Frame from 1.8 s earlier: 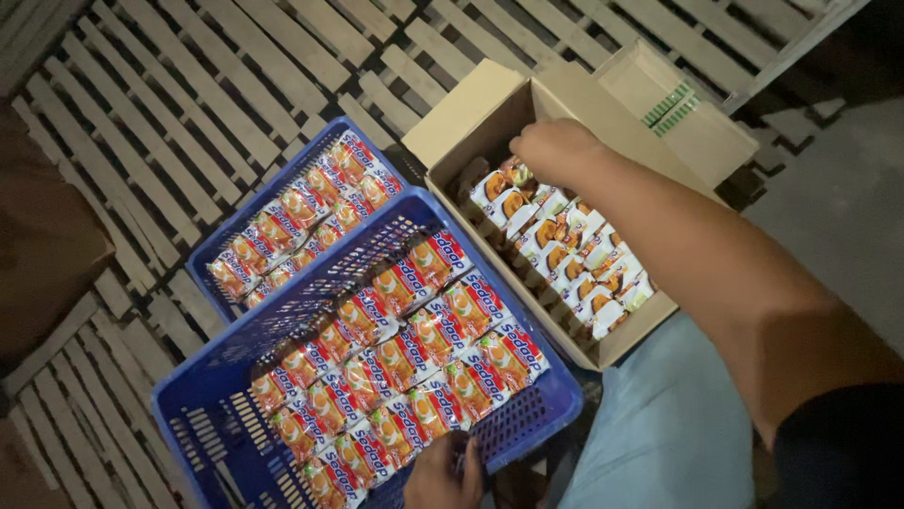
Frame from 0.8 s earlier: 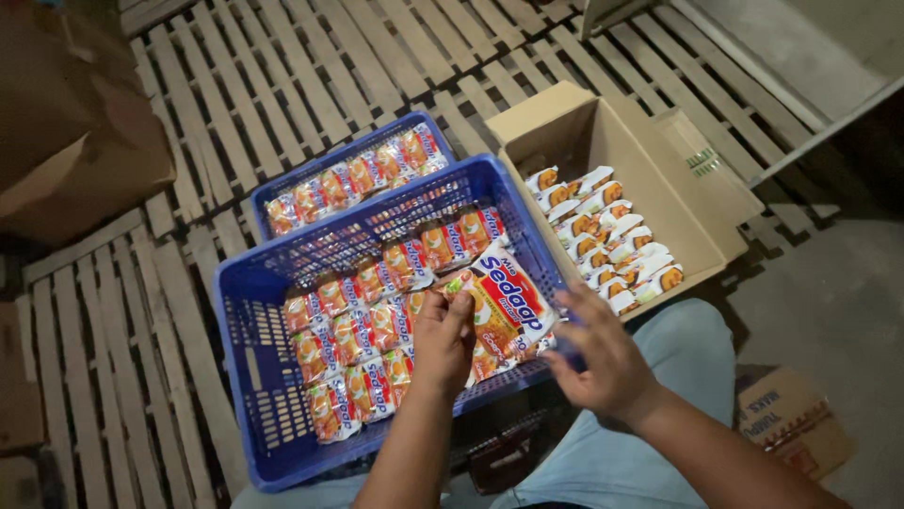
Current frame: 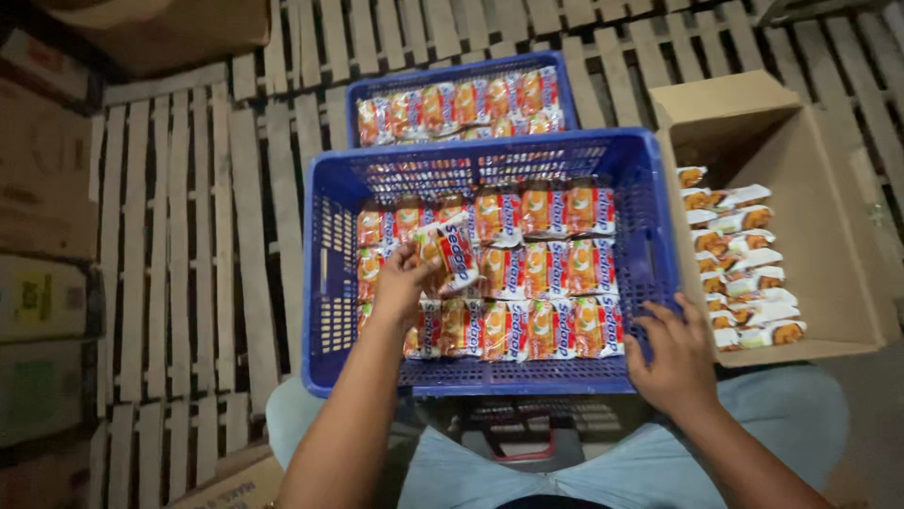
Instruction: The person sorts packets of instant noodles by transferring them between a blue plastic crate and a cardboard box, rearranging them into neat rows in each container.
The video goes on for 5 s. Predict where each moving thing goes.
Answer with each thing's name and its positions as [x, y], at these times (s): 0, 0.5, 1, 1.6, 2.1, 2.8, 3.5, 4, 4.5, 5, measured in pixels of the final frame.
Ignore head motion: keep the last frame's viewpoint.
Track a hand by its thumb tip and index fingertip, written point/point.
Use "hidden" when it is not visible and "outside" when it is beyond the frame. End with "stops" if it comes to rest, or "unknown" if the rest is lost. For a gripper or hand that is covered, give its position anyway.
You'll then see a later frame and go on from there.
Mie Sedaap noodle packet: [444, 256] [450, 220] [462, 213] stops
Mie Sedaap noodle packet: hidden hidden hidden hidden [766, 193] [782, 190] [794, 211] [807, 233] [635, 326] [486, 282]
left hand: [437, 261]/[422, 249] [442, 219]/[419, 211] [467, 232]/[459, 209] [498, 243]/[480, 198] [576, 382]/[562, 364] unknown
right hand: [626, 335]/[639, 321] [630, 338]/[633, 332] [639, 333]/[638, 334] [635, 330]/[633, 330] [641, 340]/[640, 326] [766, 220]/[770, 203] [732, 197]/[727, 191] [814, 287]/[824, 258] [651, 395]/[658, 391] [624, 334]/[648, 298]

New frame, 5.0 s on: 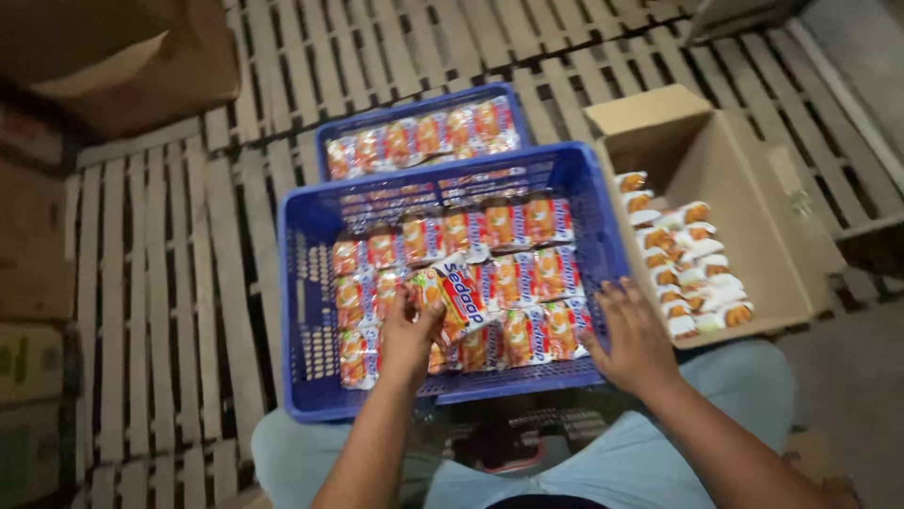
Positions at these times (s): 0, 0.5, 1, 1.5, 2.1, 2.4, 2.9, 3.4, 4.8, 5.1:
Mie Sedaap noodle packet: [451, 297] [377, 262] [379, 244] stops
Mie Sedaap noodle packet: [686, 215] [686, 215] [686, 215] [686, 215] [686, 215] [686, 215] [686, 215] [677, 219] [657, 221] [697, 209]
left hand: [439, 304]/[414, 284] [367, 266]/[352, 266] [369, 251]/[352, 235] [386, 270]/[373, 237] [379, 267]/[378, 229] [439, 290]/[430, 263] [544, 373]/[532, 352] [544, 364]/[525, 347] [545, 360]/[525, 347] [544, 361]/[537, 353]
right hand: [580, 333]/[597, 297] [584, 329]/[590, 307] [590, 331]/[592, 313] [592, 328]/[592, 312] [590, 326]/[589, 313] [591, 328]/[590, 313] [591, 333]/[591, 314] [703, 228]/[706, 236] [696, 227]/[684, 215] [744, 246]/[734, 251]

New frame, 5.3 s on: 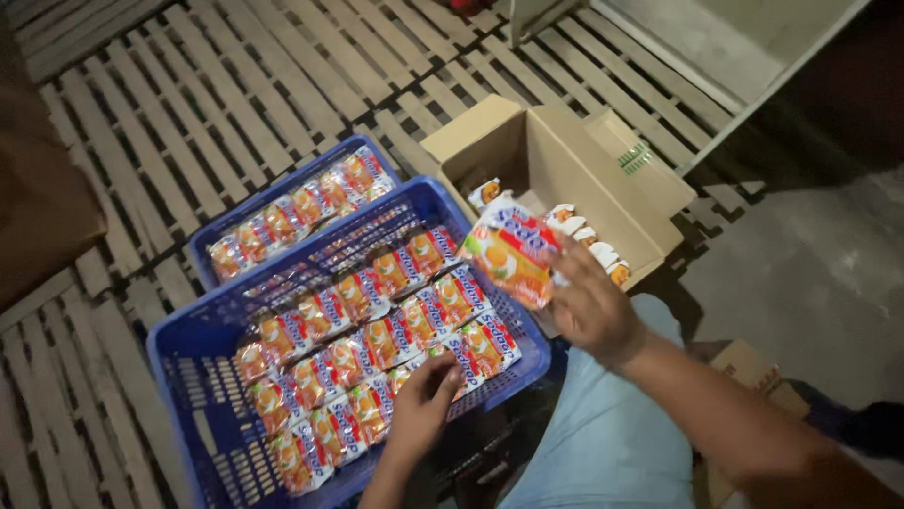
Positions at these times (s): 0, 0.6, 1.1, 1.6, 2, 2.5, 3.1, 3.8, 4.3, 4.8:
Mie Sedaap noodle packet: [511, 250] [412, 344] [286, 391] [245, 349] [248, 350] [262, 347] [252, 355] stops
left hand: [457, 371]/[458, 361] [390, 377]/[373, 358] [255, 417]/[243, 396] [233, 372]/[210, 356] [256, 367]/[234, 343] [266, 368]/[263, 329] [274, 383]/[245, 338] [437, 407]/[427, 386] stops
right hand: [538, 297]/[551, 287] [467, 372]/[470, 356] [477, 360]/[475, 333] [484, 357]/[483, 335] [488, 353]/[486, 337] [487, 353]/[486, 340] [483, 353]/[481, 341] [480, 350]/[478, 349] [571, 223]/[568, 222] [554, 226]/[541, 226]

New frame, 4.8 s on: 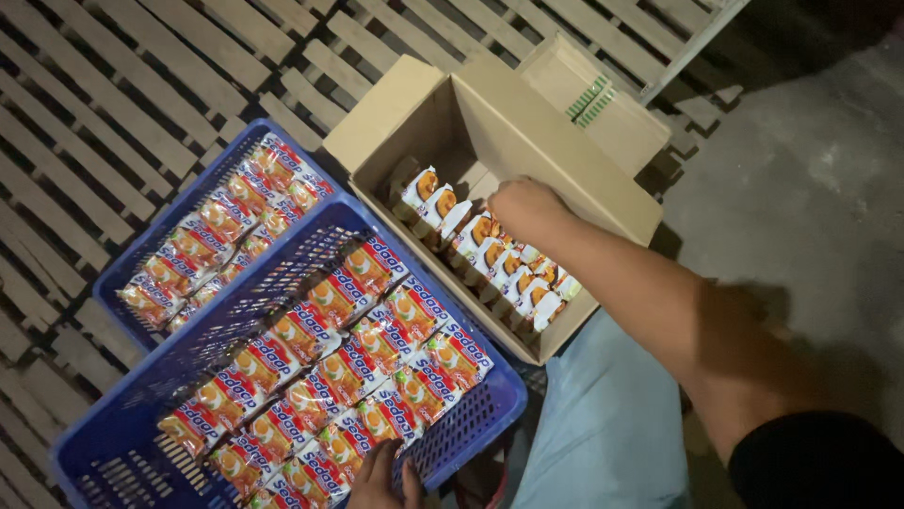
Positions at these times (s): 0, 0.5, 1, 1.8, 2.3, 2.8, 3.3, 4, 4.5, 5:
Mie Sedaap noodle packet: [504, 205] [498, 206] [466, 367] [383, 364] [415, 310] stops
Mie Sedaap noodle packet: hidden hidden [529, 220] [529, 220] [529, 220] [529, 220] [529, 220] [529, 220] [531, 229] [534, 242]
left hand: [409, 460]/[402, 437] [411, 463]/[402, 442] [436, 469]/[417, 408] [368, 400]/[330, 374] [412, 338]/[374, 317] [425, 339]/[382, 302] [423, 405]/[411, 366] [382, 487]/[371, 466] unknown
right hand: [512, 215]/[497, 214] [530, 231]/[527, 227] [515, 462]/[511, 466] [478, 404]/[486, 354] [490, 399]/[469, 370] [485, 396]/[467, 373] [483, 395]/[466, 381] [541, 285]/[530, 269] [522, 227]/[517, 224] [564, 262]/[546, 243]

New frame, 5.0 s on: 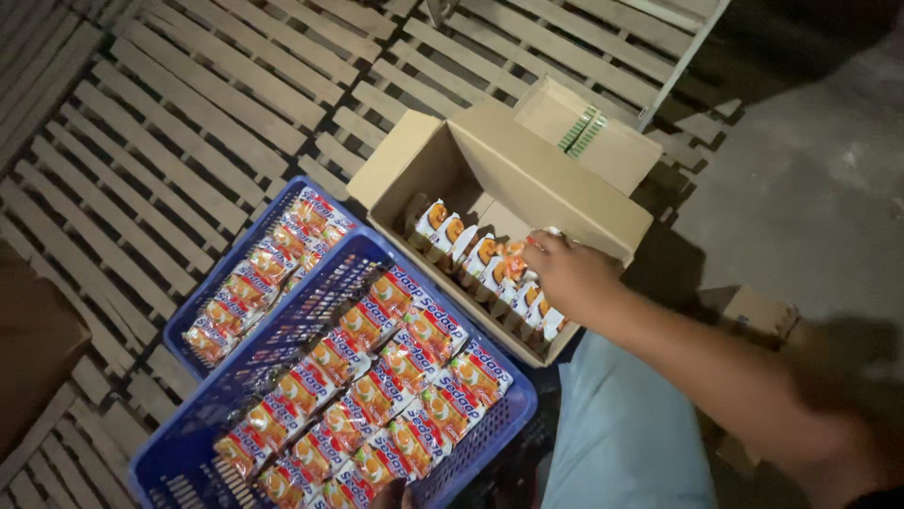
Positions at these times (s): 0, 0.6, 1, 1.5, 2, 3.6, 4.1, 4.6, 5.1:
Mie Sedaap noodle packet: [520, 256] [451, 441] [405, 467] [365, 427] [391, 372] stops
Mie Sedaap noodle packet: hidden [536, 249] [536, 249] [536, 249] [536, 249] [536, 249] [516, 253] [520, 258] [493, 285]
left hand: [415, 482]/[413, 469] [430, 489]/[427, 441] [390, 495]/[357, 458] [350, 447]/[325, 430] [390, 391]/[363, 381] outside/[409, 483] [387, 506]/[360, 502] outside [396, 506]/[382, 490]
right hand: [550, 273]/[532, 256] outside/[501, 501] outside/[455, 502] [457, 418]/[452, 381] [461, 405]/[447, 369] [466, 412]/[454, 386] [540, 265]/[509, 258] [542, 259]/[522, 257] [539, 309]/[540, 312]

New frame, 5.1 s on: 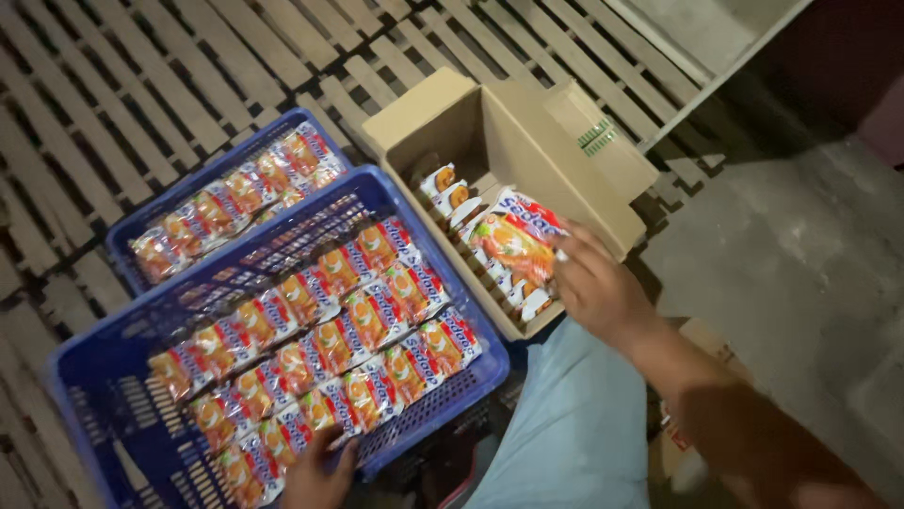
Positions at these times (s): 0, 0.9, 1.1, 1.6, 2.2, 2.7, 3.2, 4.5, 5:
Mie Sedaap noodle packet: [517, 238] [352, 390] [310, 386] [334, 344] [344, 340] [335, 342] stops
Mie Sedaap noodle packet: hidden [548, 249] [548, 249] [548, 249] [548, 249] [548, 249] [548, 249] [540, 245] [473, 335]
left hand: [355, 442]/[341, 427] [312, 399]/[293, 375] [265, 394]/[274, 399] [312, 341]/[305, 344] [334, 380]/[305, 335] [343, 381]/[300, 342] [405, 431]/[392, 408] [405, 402]/[402, 399] [428, 419]/[418, 370]
right hand: [560, 265]/[557, 270] [438, 373]/[443, 337] [456, 355]/[455, 346] [457, 357]/[451, 352] [450, 356]/[447, 358] [455, 355]/[449, 352] [478, 417]/[470, 388] [559, 247]/[557, 252] [524, 397]/[528, 392]

